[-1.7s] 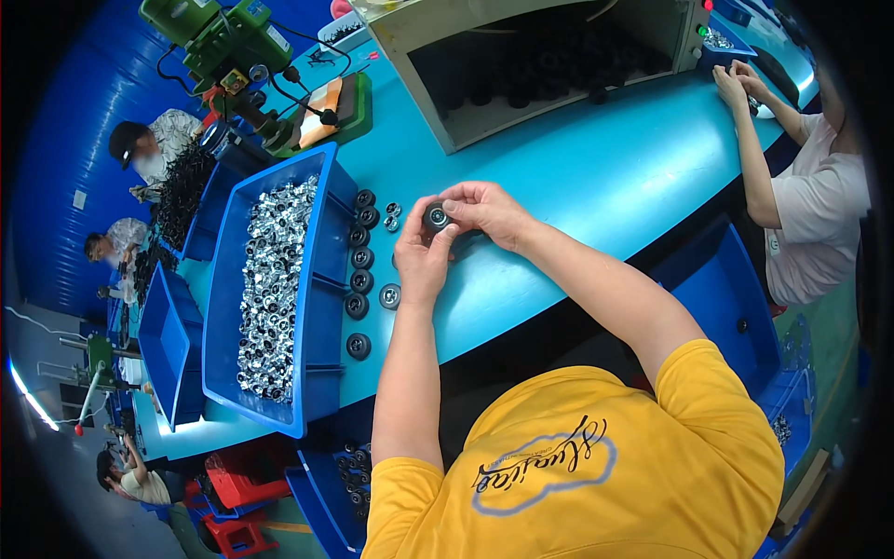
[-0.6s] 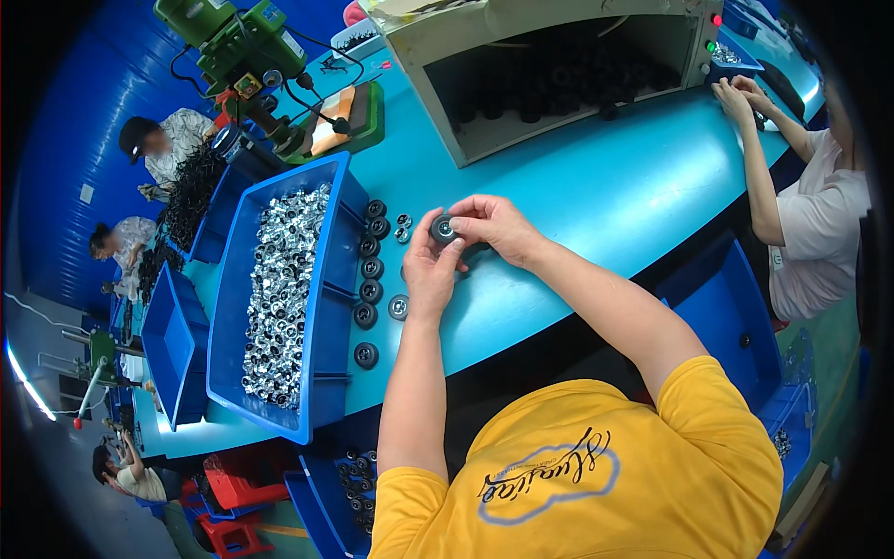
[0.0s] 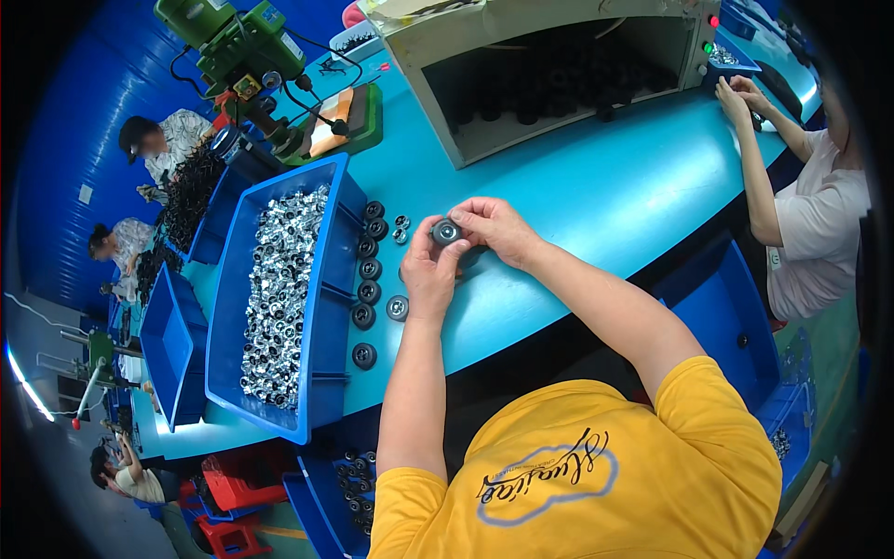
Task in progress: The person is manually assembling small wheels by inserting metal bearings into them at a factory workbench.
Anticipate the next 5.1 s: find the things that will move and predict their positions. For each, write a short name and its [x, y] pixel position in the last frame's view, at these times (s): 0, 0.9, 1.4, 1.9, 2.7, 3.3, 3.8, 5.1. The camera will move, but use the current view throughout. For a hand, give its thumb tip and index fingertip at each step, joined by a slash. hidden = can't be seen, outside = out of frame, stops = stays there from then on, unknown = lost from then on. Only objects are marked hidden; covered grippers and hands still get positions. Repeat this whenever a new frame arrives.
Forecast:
black wheel with metal hub: [446, 232] [446, 219] [422, 198] [408, 194] [391, 189] [375, 221] hidden hidden
left hand: [462, 244]/[443, 220] [463, 234]/[435, 211] [516, 273]/[501, 263] [520, 281]/[510, 272] [517, 277]/[513, 264] [499, 293]/[497, 277] [420, 316]/[376, 290] [408, 301]/[381, 296]
right hand: [453, 214]/[448, 219] [454, 208]/[445, 220] [420, 212]/[420, 188] [408, 200]/[399, 192] [389, 189]/[388, 180] [382, 251]/[374, 220] [390, 246]/[378, 218] [387, 262]/[380, 243]

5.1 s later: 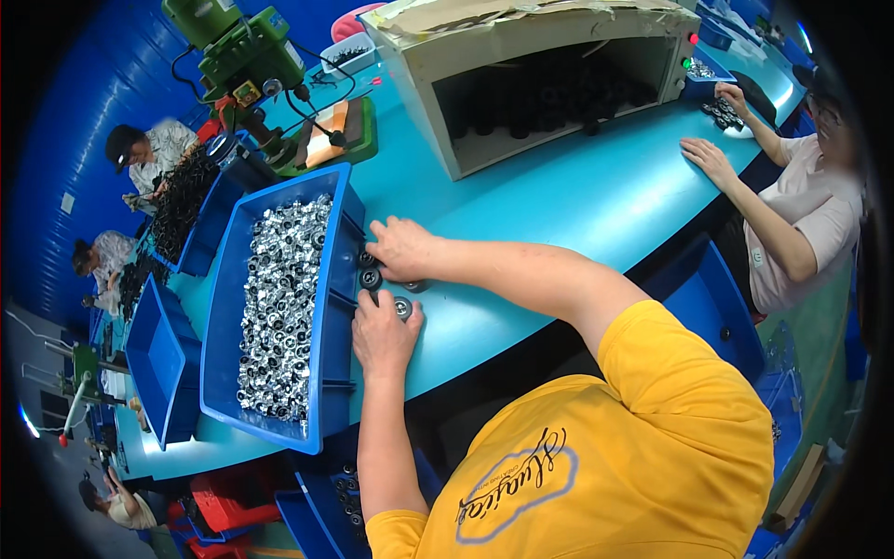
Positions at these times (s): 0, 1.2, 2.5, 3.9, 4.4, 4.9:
handful of shiny metal hubs: hidden hidden hidden [249, 267] [391, 221] [400, 237]
left hand: [411, 308]/[385, 302] [386, 485]/[373, 480] [371, 521]/[356, 515] [264, 287]/[251, 268] [394, 235]/[379, 217] [399, 263]/[375, 241]
right hand: [388, 270]/[380, 251] [403, 395]/[390, 386] [382, 509]/[362, 501] [276, 300]/[249, 255] [407, 252]/[385, 211] [435, 229]/[422, 208]

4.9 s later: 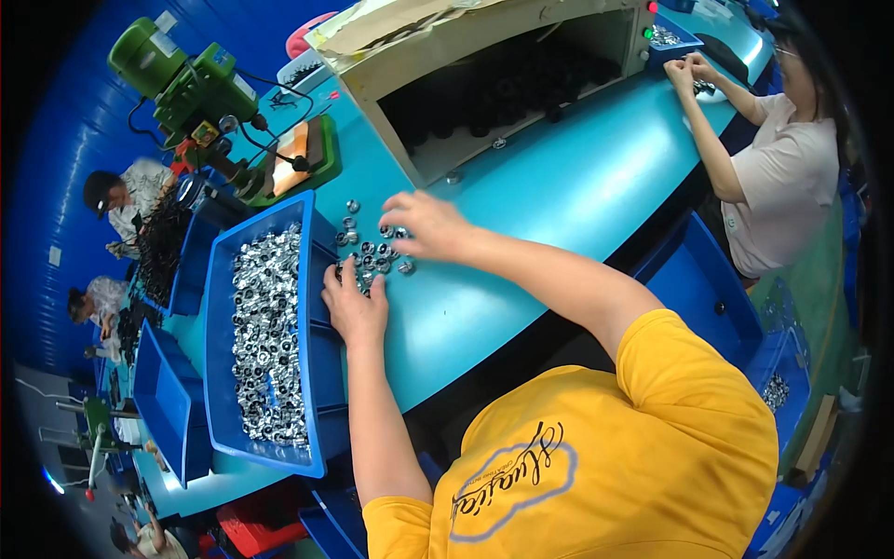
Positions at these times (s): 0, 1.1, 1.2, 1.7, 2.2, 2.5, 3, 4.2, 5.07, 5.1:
black rubber tire: hidden hidden hidden hidden hidden hidden [404, 259] [397, 283] [390, 282] [389, 282]
left hand: [376, 280]/[349, 262] [393, 309]/[363, 290] [393, 311]/[361, 293] [398, 307]/[369, 290] [439, 289]/[431, 272] [440, 284]/[437, 269] [393, 276]/[398, 267] [404, 291]/[402, 296] [389, 292]/[395, 285] [387, 293]/[395, 285]
right hand: [406, 243]/[390, 224] [352, 224]/[346, 208] [339, 220]/[337, 205] [384, 228]/[379, 217] [406, 124]/[405, 125] [414, 117]/[415, 116] [411, 255]/[410, 264] [406, 288]/[408, 287] [410, 291]/[400, 276] [411, 290]/[399, 275]

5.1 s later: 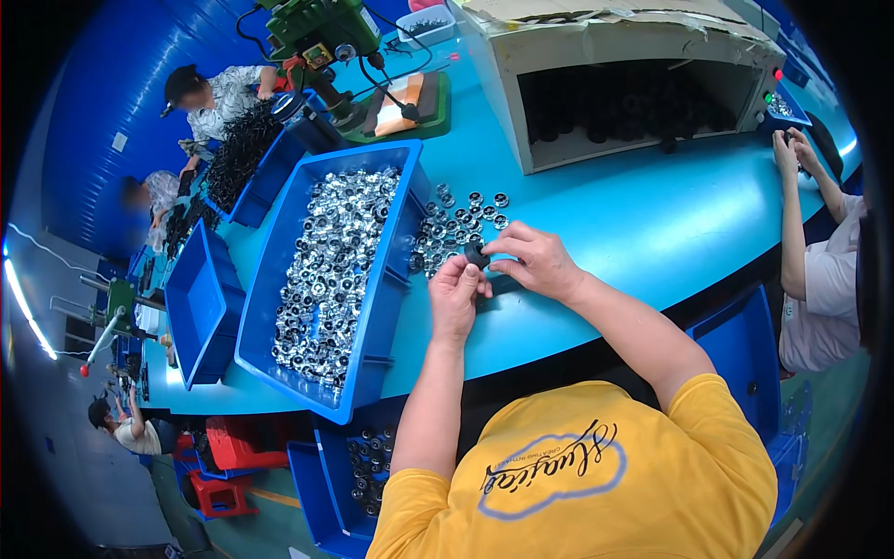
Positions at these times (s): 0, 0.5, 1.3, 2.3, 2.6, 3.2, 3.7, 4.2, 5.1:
left hand: [471, 265]/[480, 259] [489, 269]/[492, 265] [450, 257]/[465, 263] [462, 259]/[483, 258] [480, 267]/[478, 258] [479, 266]/[475, 255] [482, 261]/[478, 243] [493, 269]/[485, 241] [503, 270]/[485, 240]
right hand: [496, 269]/[490, 251] [495, 271]/[503, 267] [447, 194]/[440, 188] [494, 274]/[490, 261] [494, 277]/[491, 263] [489, 270]/[492, 259] [494, 262]/[500, 249] [497, 259]/[501, 251] [502, 255]/[493, 248]

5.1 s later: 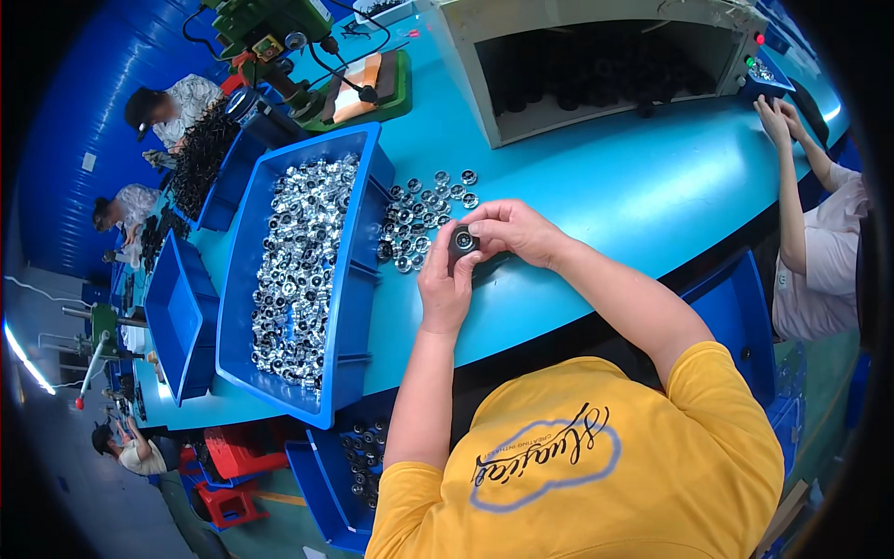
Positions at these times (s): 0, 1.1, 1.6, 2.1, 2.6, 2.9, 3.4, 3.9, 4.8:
black rubber tire: [464, 240] [471, 266] [474, 266] [465, 259] [414, 391] [412, 419] hidden hidden hidden
shiny metal hub: [464, 240] hidden hidden [465, 258] [414, 391] [411, 418] hidden hidden hidden
black rubber tire: hidden hidden hidden [537, 132] [535, 167] [534, 150] [541, 160] [480, 218] [474, 214]
left hand: [475, 251]/[453, 222] [462, 254]/[470, 263] [477, 262]/[471, 253] [480, 264]/[467, 236] [426, 385]/[401, 362] [431, 420]/[407, 403] [386, 458]/[361, 441] [480, 239]/[475, 229] [454, 219]/[463, 215]
right hand: [473, 236]/[463, 230] [519, 97]/[514, 94] [493, 72]/[486, 65] [530, 147]/[536, 127] [546, 185]/[540, 157] [545, 152]/[542, 143] [545, 177]/[549, 172] [485, 228]/[490, 237] [479, 233]/[481, 229]

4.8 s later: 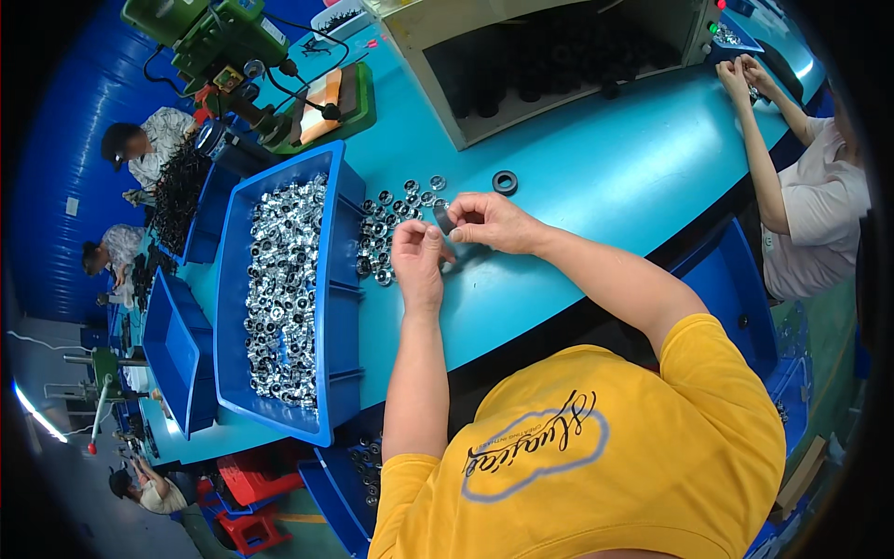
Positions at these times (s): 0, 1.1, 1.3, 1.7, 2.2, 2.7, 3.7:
black rubber tire: [444, 219] [414, 229] [416, 227] [425, 221] [429, 224] [434, 221] [437, 229]
left hand: [425, 226]/[434, 222] [402, 237]/[411, 230] [400, 237]/[411, 227] [420, 230]/[427, 217] [420, 229]/[429, 214] [439, 230]/[432, 212] [444, 231]/[433, 212]
right hand: [452, 237]/[454, 233] [448, 218]/[440, 202] [451, 213]/[443, 198] [443, 226]/[434, 219] [445, 227]/[436, 216] [446, 225]/[440, 202] [438, 230]/[444, 220]

